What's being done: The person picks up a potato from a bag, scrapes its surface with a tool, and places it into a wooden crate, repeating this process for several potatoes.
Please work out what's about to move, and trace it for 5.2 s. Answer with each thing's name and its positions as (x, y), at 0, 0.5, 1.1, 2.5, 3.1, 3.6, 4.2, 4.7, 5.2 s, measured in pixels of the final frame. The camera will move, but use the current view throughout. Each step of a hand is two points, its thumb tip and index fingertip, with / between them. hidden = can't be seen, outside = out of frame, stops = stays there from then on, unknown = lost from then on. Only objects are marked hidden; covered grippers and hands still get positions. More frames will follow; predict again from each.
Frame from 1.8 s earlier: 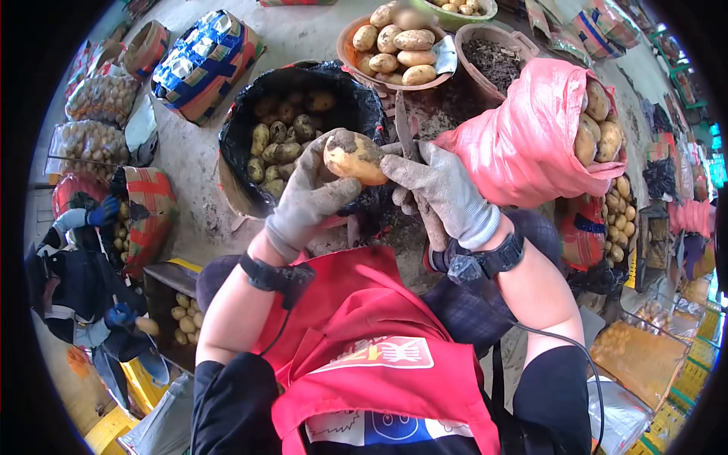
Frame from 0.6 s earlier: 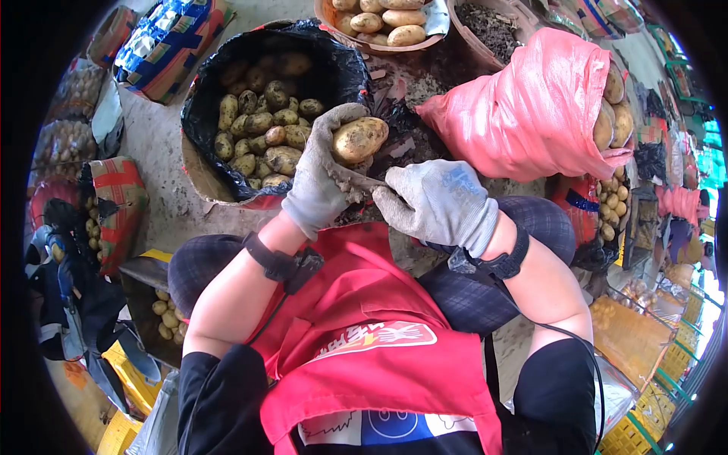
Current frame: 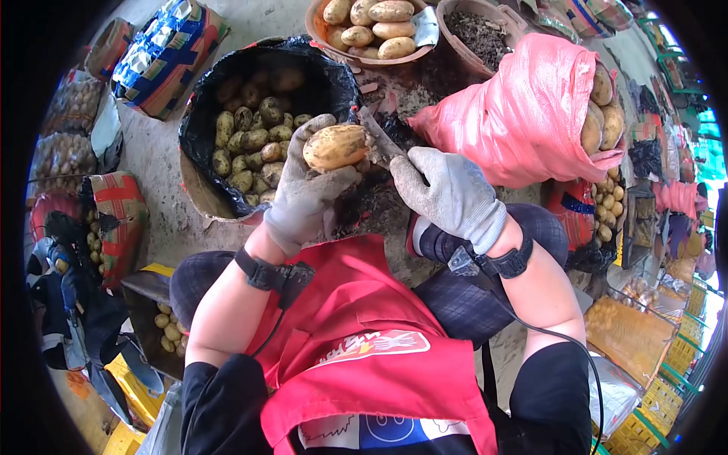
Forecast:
muddy scraping knife: (392, 151) (410, 136) (421, 134) (384, 134) (451, 113) (442, 117) (444, 143) (456, 61) (415, 77)
oval yellow potato: (336, 148) (345, 151) (370, 140) (361, 161) (345, 158) (151, 184) hidden hidden hidden
mud-caked potato: hidden hidden hidden hidden hidden hidden hidden (272, 101) (294, 90)
left hand: (353, 177)/(333, 119) (339, 166)/(351, 124) (326, 181)/(341, 135) (376, 191)/(349, 131) (363, 188)/(345, 131) (116, 204)/(158, 150) (136, 310)/(144, 295) (278, 106)/(258, 92) (292, 91)/(301, 81)
right hand: (391, 168)/(411, 181) (396, 145)/(386, 150) (415, 126)/(380, 146) (365, 199)/(390, 127) (417, 114)/(420, 115) (407, 111)/(400, 98) (418, 131)/(402, 124) (416, 91)/(417, 84) (408, 91)/(396, 87)

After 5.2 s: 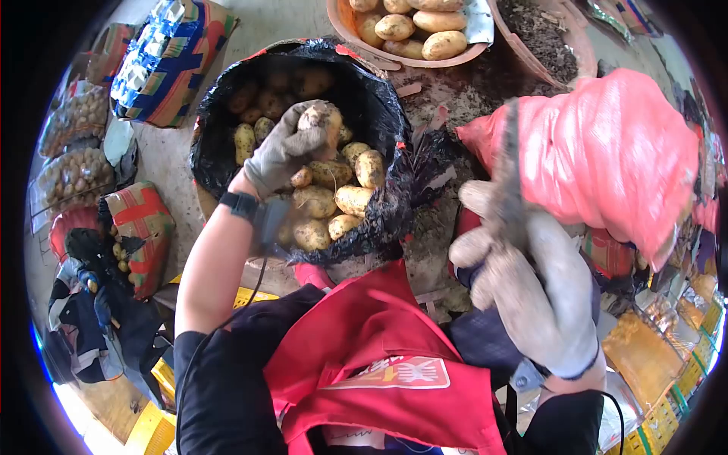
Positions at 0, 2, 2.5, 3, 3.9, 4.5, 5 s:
muddy scraping knife: (508, 205) (431, 274) (420, 278) (412, 280) (423, 302) (456, 282) (453, 288)
mud-caked potato: (321, 125) (379, 252) (377, 245) (377, 239) (408, 274) (401, 274) (409, 274)
left hand: (318, 134)/(329, 105) (403, 276)/(386, 231) (367, 252)/(390, 217) (346, 234)/(380, 205) (427, 303)/(412, 233) (422, 289)/(400, 235) (433, 300)/(414, 232)
right hand: (497, 251)/(474, 201) (432, 290)/(451, 290) (423, 293)/(443, 285) (422, 293)/(441, 288) (425, 315)/(447, 303) (448, 311)/(457, 301) (440, 317)/(440, 303)

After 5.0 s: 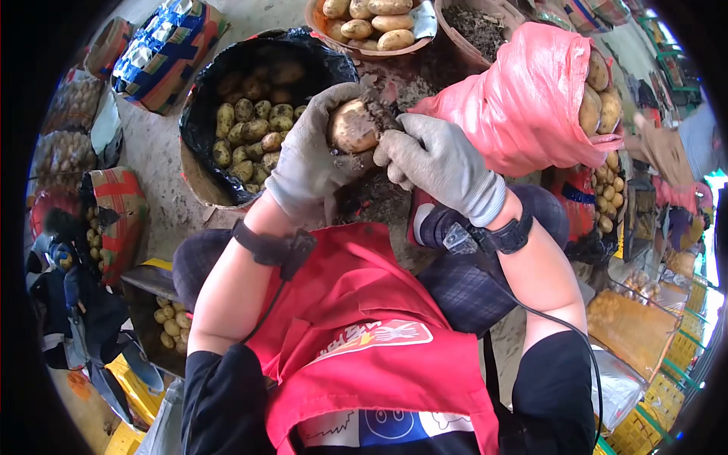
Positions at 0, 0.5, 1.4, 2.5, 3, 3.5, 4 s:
muddy scraping knife: (389, 123) (392, 125) (359, 168) (361, 176) (376, 150) (363, 177) (357, 177)
mud-caked potato: (355, 126) (354, 131) (360, 130) (346, 126) (333, 142) (348, 147) (348, 139)
left hand: (379, 157)/(356, 89) (381, 152)/(353, 98) (372, 155)/(351, 99) (365, 142)/(336, 90) (343, 155)/(328, 105) (358, 166)/(348, 110) (366, 163)/(345, 99)
right hand: (381, 141)/(384, 156) (385, 137)/(403, 148) (370, 162)/(388, 165) (377, 177)/(398, 179) (382, 161)/(403, 162) (377, 175)/(397, 174) (368, 176)/(391, 178)

